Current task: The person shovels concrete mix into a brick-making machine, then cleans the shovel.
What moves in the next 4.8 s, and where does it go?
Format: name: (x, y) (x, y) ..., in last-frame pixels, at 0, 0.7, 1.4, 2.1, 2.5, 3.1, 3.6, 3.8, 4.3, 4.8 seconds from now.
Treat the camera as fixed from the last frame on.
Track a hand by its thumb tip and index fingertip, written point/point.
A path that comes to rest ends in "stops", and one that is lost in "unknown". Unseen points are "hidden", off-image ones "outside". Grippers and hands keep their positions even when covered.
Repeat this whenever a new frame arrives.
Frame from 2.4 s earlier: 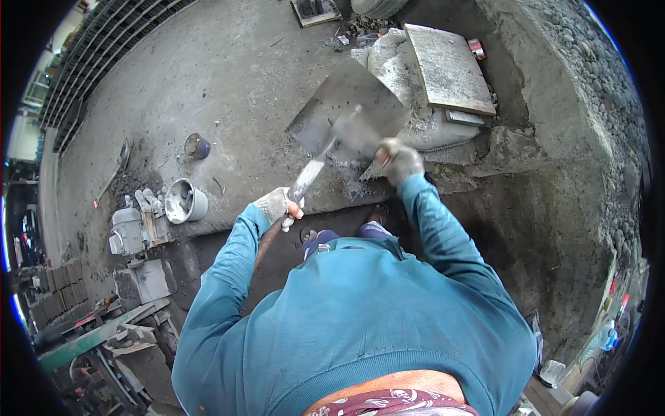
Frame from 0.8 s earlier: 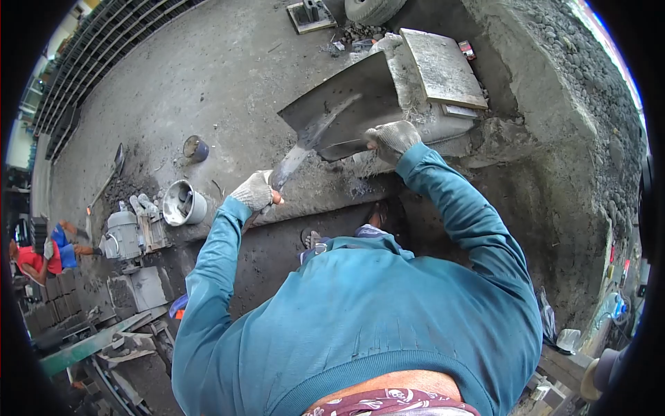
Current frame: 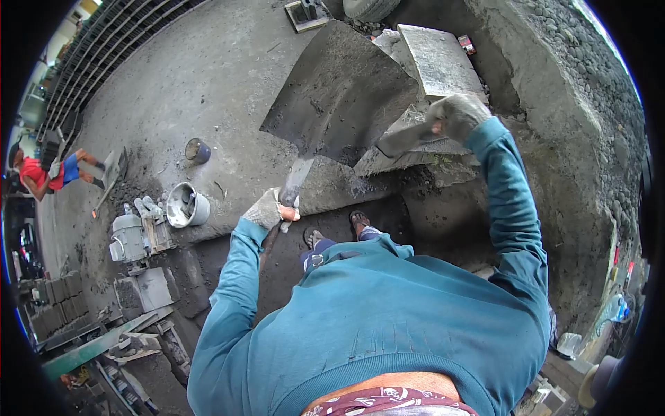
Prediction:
shovel with wooden shaft and blue D-grip: (298, 175) (332, 149) (198, 270) (204, 383) (183, 394) (183, 387) (190, 371) (177, 379) (162, 411) outside
flat metal hand scraper: (409, 136) (393, 115) hidden hidden hidden hidden hidden hidden hidden hidden
left hand: (297, 216)/(294, 206) (335, 190)/(328, 182) (206, 255)/(200, 266) (198, 383)/(200, 380) (178, 389)/(180, 388) (170, 386)/(174, 385) (187, 374)/(189, 373) (165, 376)/(166, 376) (150, 403)/(153, 400) outside
right hand: (435, 126)/(431, 121) (423, 106)/(416, 105) (358, 173)/(362, 160) (247, 303)/(263, 309) (212, 355)/(223, 351) (232, 345)/(224, 331) (272, 347)/(278, 342) (236, 360)/(235, 359) outside/(160, 396) unknown

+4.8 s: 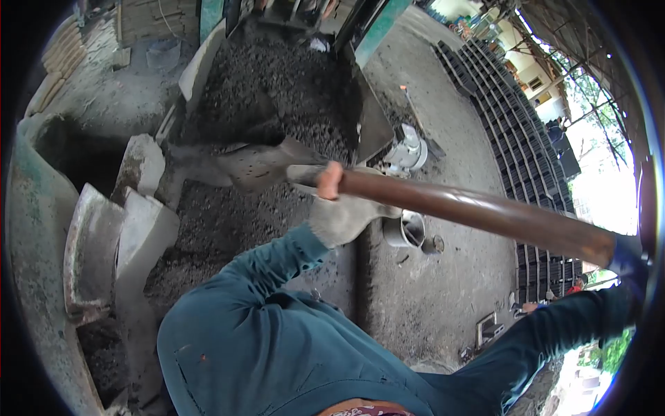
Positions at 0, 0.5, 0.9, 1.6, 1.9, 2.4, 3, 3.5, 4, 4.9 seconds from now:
shovel with wooden shaft and blue D-grip: (379, 189) (323, 110) (308, 177) (300, 238) (305, 311) (304, 411) outside outside (338, 407) (260, 362)
left hand: (331, 156)/(384, 172) (296, 75)/(299, 81) (328, 176)/(323, 180) (343, 246)/(340, 248) (286, 300)/(288, 304) (259, 389)/(263, 386) outside outside outside outside/(327, 415)

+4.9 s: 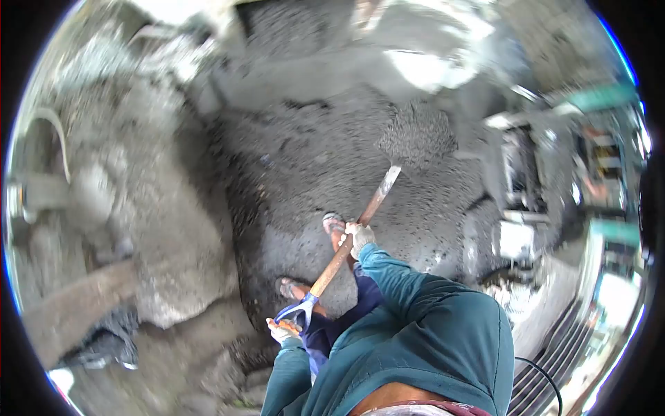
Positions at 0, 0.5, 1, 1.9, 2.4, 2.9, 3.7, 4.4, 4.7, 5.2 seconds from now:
shovel with wooden shaft and blue D-grip: (359, 227) (423, 242) (284, 331) (373, 233) (478, 249) (302, 312) (376, 240) (569, 236) (491, 287) (341, 359)
left hand: (265, 319)/(285, 324) (304, 334)/(310, 322) (271, 413)/(281, 406) (270, 312)/(286, 318) (350, 331)/(350, 322) (266, 402)/(276, 396) (289, 334)/(304, 340) (520, 308)/(521, 300) (377, 345)/(381, 343) outside
right hand: (349, 225)/(352, 223) (457, 183)/(448, 182) (274, 328)/(276, 329) (364, 229)/(365, 228) (503, 201)/(492, 193) (291, 312)/(293, 313) (362, 245)/(365, 244) (572, 203)/(568, 202) (522, 243)/(516, 240) (339, 364)/(342, 363)

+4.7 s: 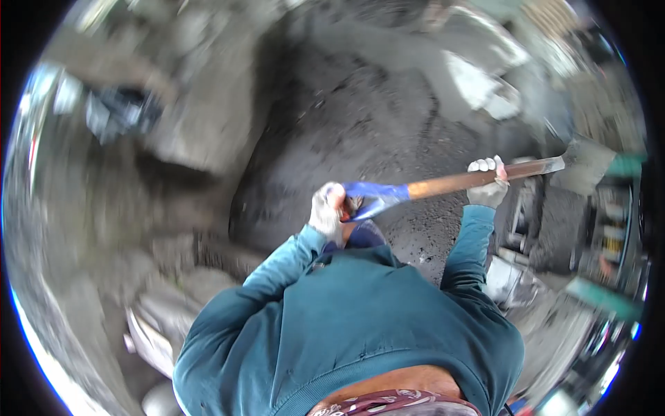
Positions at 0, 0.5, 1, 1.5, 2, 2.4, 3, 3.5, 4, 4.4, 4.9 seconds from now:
shovel with wooden shaft and blue D-grip: (462, 182) (292, 278) (267, 247) (281, 236) (289, 168) (368, 162) (561, 136) (545, 178) (450, 106) (415, 99) (440, 106)
left hand: (342, 193)/(345, 204) (276, 370)/(287, 373) (256, 313)/(264, 315) (262, 311)/(271, 311) (243, 233)/(251, 240) (264, 209)/(271, 220) (503, 126)/(499, 101) (332, 160)/(333, 156) (429, 142)/(432, 137) (432, 108)/(431, 111) (397, 80)/(394, 87)
right hand: (499, 165)/(494, 164) (287, 286)/(290, 287) (269, 237)/(272, 239) (276, 236)/(278, 238) (286, 171)/(288, 172) (360, 162)/(359, 162) (575, 144)/(572, 144) (496, 182)/(505, 191) (433, 173)/(453, 176) (450, 196)/(463, 189) (554, 186)/(562, 175)

